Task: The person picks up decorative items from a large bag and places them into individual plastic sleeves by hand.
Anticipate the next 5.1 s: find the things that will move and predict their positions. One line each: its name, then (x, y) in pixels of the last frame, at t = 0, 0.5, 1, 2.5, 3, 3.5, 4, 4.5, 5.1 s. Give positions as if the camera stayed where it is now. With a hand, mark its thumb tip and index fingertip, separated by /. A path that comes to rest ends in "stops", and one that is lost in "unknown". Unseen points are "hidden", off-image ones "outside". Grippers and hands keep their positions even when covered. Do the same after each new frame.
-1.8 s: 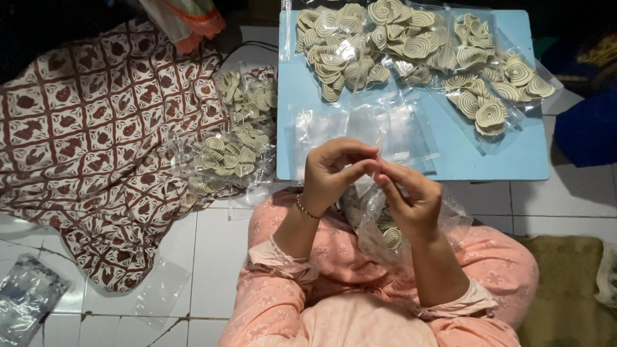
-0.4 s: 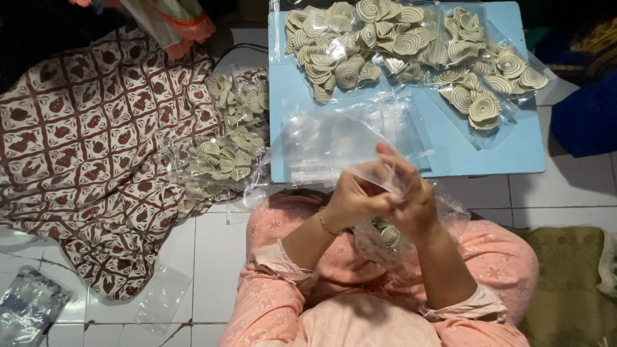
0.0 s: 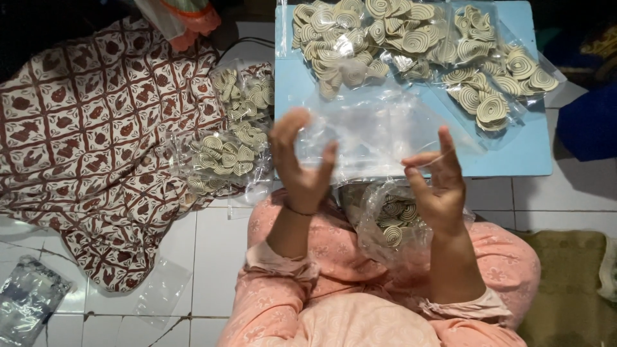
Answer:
clear plastic sleeve: (381, 130) (395, 130) (373, 135) (381, 139) (384, 136) (390, 136) (392, 135) (383, 142) (370, 149)
left hand: (333, 141)/(305, 117) (334, 136)/(332, 131) (371, 163)/(368, 144) (369, 161)/(372, 152) (366, 153)/(358, 142) (317, 123)/(317, 122) (322, 123)/(319, 119) (323, 131)/(319, 131) (308, 130)/(307, 131)
right hand: (411, 172)/(446, 129) (432, 144)/(470, 150) (372, 169)/(376, 154) (370, 174)/(380, 163) (388, 161)/(392, 161) (438, 162)/(485, 162) (449, 154)/(466, 155) (428, 170)/(421, 158) (414, 181)/(396, 172)

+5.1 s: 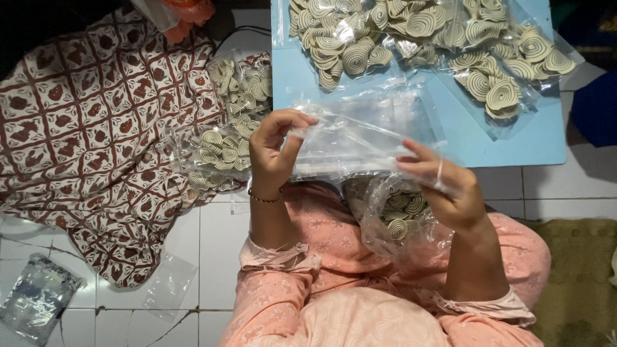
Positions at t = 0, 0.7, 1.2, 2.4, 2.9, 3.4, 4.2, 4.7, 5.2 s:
clear plastic sleeve: (371, 145) (363, 150) (375, 156) (361, 134) (379, 141) (375, 127) (367, 135) (362, 147) (374, 154)
left hand: (304, 126)/(304, 127) (299, 121)/(304, 125) (313, 132)/(312, 127) (293, 112)/(313, 109) (315, 118)/(321, 117) (313, 109)/(316, 111) (308, 132)/(314, 115) (303, 127)/(312, 121) (313, 144)/(318, 131)
right hand: (418, 177)/(399, 168) (384, 188)/(375, 181) (409, 196)/(394, 173) (396, 169)/(380, 160) (417, 168)/(399, 138) (412, 140)/(396, 126) (389, 180)/(373, 161) (388, 196)/(367, 176) (418, 198)/(389, 179)

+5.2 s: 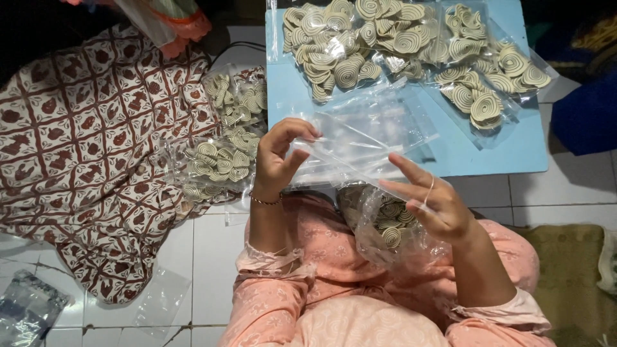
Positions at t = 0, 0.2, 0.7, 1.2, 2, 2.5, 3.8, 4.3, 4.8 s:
clear plastic sleeve: (366, 162) (368, 163) (368, 164) (363, 169) (370, 170) (385, 175) (395, 200) (388, 201) (319, 132)
left hand: (308, 152)/(313, 140) (310, 142)/(313, 134) (306, 136)/(316, 138) (317, 140)/(317, 145) (308, 140)/(317, 142) (313, 131)/(322, 134) (357, 168)/(349, 119) (308, 208)/(404, 126) (324, 169)/(362, 105)
right hand: (410, 204)/(382, 186) (402, 213)/(379, 184) (406, 210)/(381, 194) (388, 216)/(371, 200) (427, 217)/(391, 200) (429, 229)/(407, 171) (382, 249)/(419, 173) (473, 220)/(410, 155) (411, 209)/(394, 218)

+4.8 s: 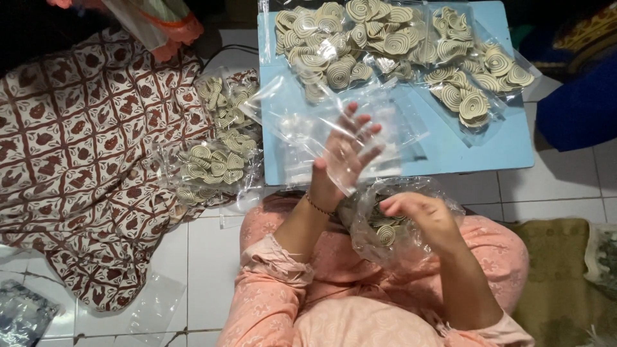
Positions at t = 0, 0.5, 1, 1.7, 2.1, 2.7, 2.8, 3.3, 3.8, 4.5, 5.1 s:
clear plastic sleeve: (313, 130) (322, 124) (319, 127) (317, 131) (321, 136) (318, 141) (319, 141) (321, 141) (329, 145) (324, 139) (327, 138)
beige spiral chip: hidden hidden (382, 203) (376, 146) (302, 130) (280, 131) (282, 131) (282, 132) (295, 131) (289, 135) (286, 143)
beige spiral chip: hidden hidden hidden hidden hidden hidden hidden (390, 207) (376, 151) (309, 141) (309, 148)
left hand: (319, 166)/(355, 103) (329, 150)/(353, 100) (337, 139)/(349, 103) (324, 160)/(353, 99) (319, 164)/(353, 102) (316, 168)/(342, 100) (320, 165)/(342, 99) (330, 170)/(347, 99) (356, 186)/(374, 108) (337, 170)/(362, 101) (369, 172)/(356, 103)
right hand: (405, 205)/(389, 214) (373, 219)/(379, 205) (374, 216)/(381, 197) (373, 151)/(388, 147) (399, 156)/(394, 152) (377, 229)/(381, 210) (373, 228)/(377, 209) (398, 209)/(395, 199) (383, 158)/(387, 151) (403, 172)/(400, 163) (390, 156)/(383, 140)

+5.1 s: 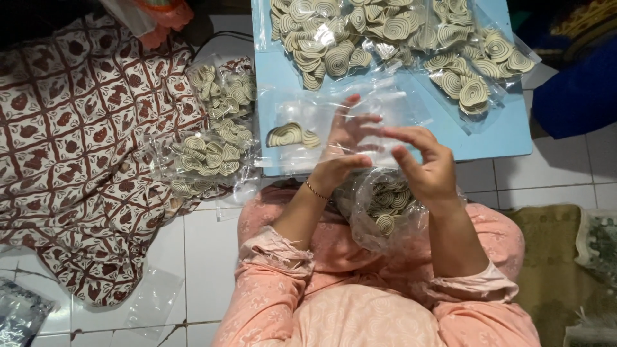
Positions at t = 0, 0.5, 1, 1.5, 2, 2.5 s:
clear plastic sleeve: (328, 130) (336, 124) (340, 141) stops
beige spiral chip: (284, 135) (307, 124) (293, 151) stops
beige spiral chip: (308, 140) (331, 131) hidden hidden hidden hidden
left hand: (371, 164)/(356, 93) (390, 179)/(377, 114) (371, 179)/(369, 102) (369, 171)/(361, 107) (369, 167)/(359, 109) (368, 166)/(361, 109)
right hand: (393, 147)/(385, 131) (392, 130)/(374, 115) (380, 153)/(358, 153) (403, 170)/(397, 153) (365, 216)/(372, 200) (369, 219)/(378, 208)

